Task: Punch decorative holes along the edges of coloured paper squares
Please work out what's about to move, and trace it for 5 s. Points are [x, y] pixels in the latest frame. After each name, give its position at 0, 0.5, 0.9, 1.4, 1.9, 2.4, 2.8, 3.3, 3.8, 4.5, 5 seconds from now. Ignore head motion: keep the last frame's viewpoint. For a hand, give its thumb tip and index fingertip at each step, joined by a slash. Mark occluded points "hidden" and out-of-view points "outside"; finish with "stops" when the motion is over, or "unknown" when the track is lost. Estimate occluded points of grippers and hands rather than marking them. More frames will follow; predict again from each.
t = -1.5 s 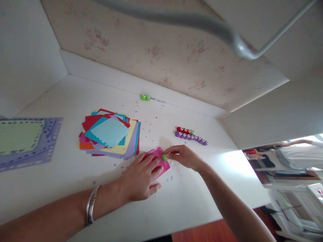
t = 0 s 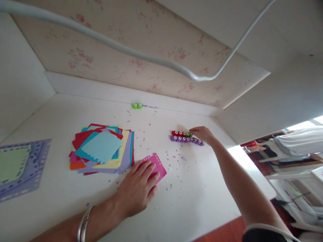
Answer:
pink paper square: [154, 169] [154, 169] [154, 169] [153, 170] [150, 175] [152, 177] [151, 177] [151, 177] [150, 178] [154, 173] [156, 162]
green craft punch: [139, 106] [139, 106] [139, 106] [150, 121] [166, 163] [165, 162] [164, 162] [164, 163] [162, 165] [162, 169] [165, 162]
left hand: [157, 187]/[160, 175] [156, 187]/[160, 174] [153, 184]/[159, 171] [155, 177]/[151, 159] [152, 177]/[151, 159] [152, 166]/[148, 172] [151, 167]/[144, 175] [150, 167]/[144, 175] [151, 164]/[145, 173] [153, 183]/[153, 169] [156, 170]/[158, 161]
right hand: [192, 132]/[189, 132] [175, 119]/[172, 118] [145, 108]/[138, 102] [152, 123]/[151, 120] [169, 168]/[166, 160] [168, 167]/[165, 159] [167, 167]/[164, 160] [167, 167]/[163, 162] [165, 170]/[160, 164] [167, 172]/[160, 167] [168, 165]/[163, 161]

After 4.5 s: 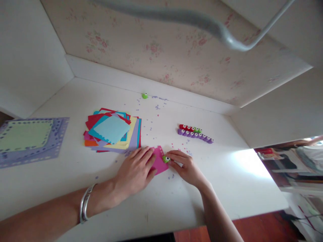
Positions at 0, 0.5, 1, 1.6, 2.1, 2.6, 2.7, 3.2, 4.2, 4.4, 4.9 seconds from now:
pink paper square: [158, 161] [161, 151] stops
green craft punch: [166, 159] [169, 152] [168, 152] [167, 152] [168, 152] [168, 152] [168, 152] [168, 152] [169, 152] [176, 152] [194, 139]
left hand: [156, 169]/[158, 157] [160, 158]/[163, 150] [161, 168]/[163, 159] stops
right hand: [171, 161]/[164, 155] [173, 155]/[168, 150] [172, 150]/[169, 148] [170, 151]/[169, 150] [170, 151]/[168, 150] [170, 150]/[169, 151] [171, 150]/[169, 151] [170, 150]/[169, 151] [171, 152]/[171, 152] [178, 150]/[176, 150] [195, 140]/[192, 137]

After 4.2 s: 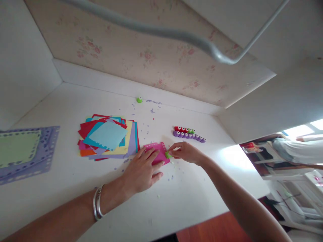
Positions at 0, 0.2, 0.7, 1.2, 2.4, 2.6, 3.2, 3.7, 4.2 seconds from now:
green craft punch: [168, 155] [174, 154] [189, 140] [197, 131] stops
green craft punch: [139, 100] [139, 100] [139, 100] [139, 100] [139, 100] [139, 100] [146, 108] [173, 151] [170, 152]
left hand: [163, 174]/[164, 162] [163, 174]/[164, 162] [164, 173]/[165, 162] [162, 172]/[165, 161] [153, 163]/[159, 159] [156, 165]/[161, 159] [158, 166]/[160, 157] [155, 166]/[163, 159] [159, 166]/[164, 160]
right hand: [170, 154]/[169, 154] [176, 151]/[174, 152] [191, 141]/[188, 139] [199, 131]/[197, 130] [155, 111]/[151, 107] [148, 109]/[145, 101] [147, 109]/[145, 107] [176, 153]/[171, 147] [172, 154]/[167, 148]

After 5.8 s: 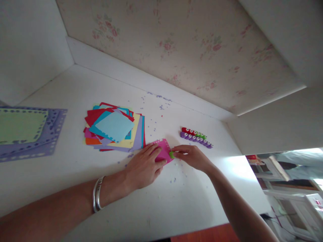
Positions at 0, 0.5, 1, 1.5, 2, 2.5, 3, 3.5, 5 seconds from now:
green craft punch: [172, 155] [172, 154] [172, 154] [177, 153] [187, 150] [215, 136] [210, 139] stops
left hand: [163, 167]/[167, 162] [163, 167]/[166, 161] [163, 167]/[168, 160] [163, 167]/[168, 161] [164, 166]/[169, 161] [163, 166]/[170, 160] [163, 166]/[170, 160] [165, 166]/[171, 161] [164, 173]/[168, 172]
right hand: [174, 153]/[170, 153] [173, 155]/[171, 152] [172, 154]/[174, 154] [178, 153]/[176, 152] [189, 152]/[184, 148] [216, 137]/[213, 135] [218, 132]/[213, 131] [181, 144]/[182, 156] [177, 146]/[178, 155]

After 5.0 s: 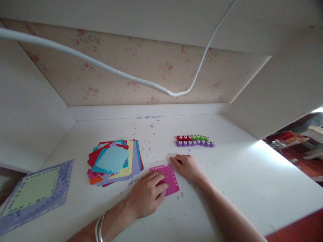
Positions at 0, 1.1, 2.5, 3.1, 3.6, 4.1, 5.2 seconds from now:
three red craft punches: [184, 138] [184, 138] [184, 138] [183, 137] [171, 133] [147, 123] [150, 123]
right hand: [172, 158]/[177, 167] [172, 158]/[177, 167] [181, 146]/[183, 154] [175, 137]/[182, 132] [167, 134]/[170, 130] [143, 123]/[148, 119] [191, 132]/[198, 129]

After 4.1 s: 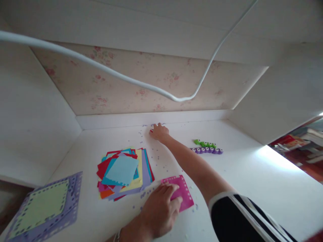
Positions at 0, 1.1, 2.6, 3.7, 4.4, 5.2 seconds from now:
green craft punch: [203, 144] [204, 144] [195, 141] [169, 131] stops
green craft punch: [208, 145] hidden hidden hidden [173, 130] [172, 130]
green craft punch: [213, 146] hidden hidden hidden [176, 130] [175, 130]
green craft punch: [197, 142] [200, 145] [192, 141] [165, 131] stops
right hand: [151, 131]/[155, 127] [199, 140]/[205, 136] [189, 140]/[196, 140] [163, 129]/[171, 127] [172, 133]/[172, 128] [198, 130]/[197, 129]

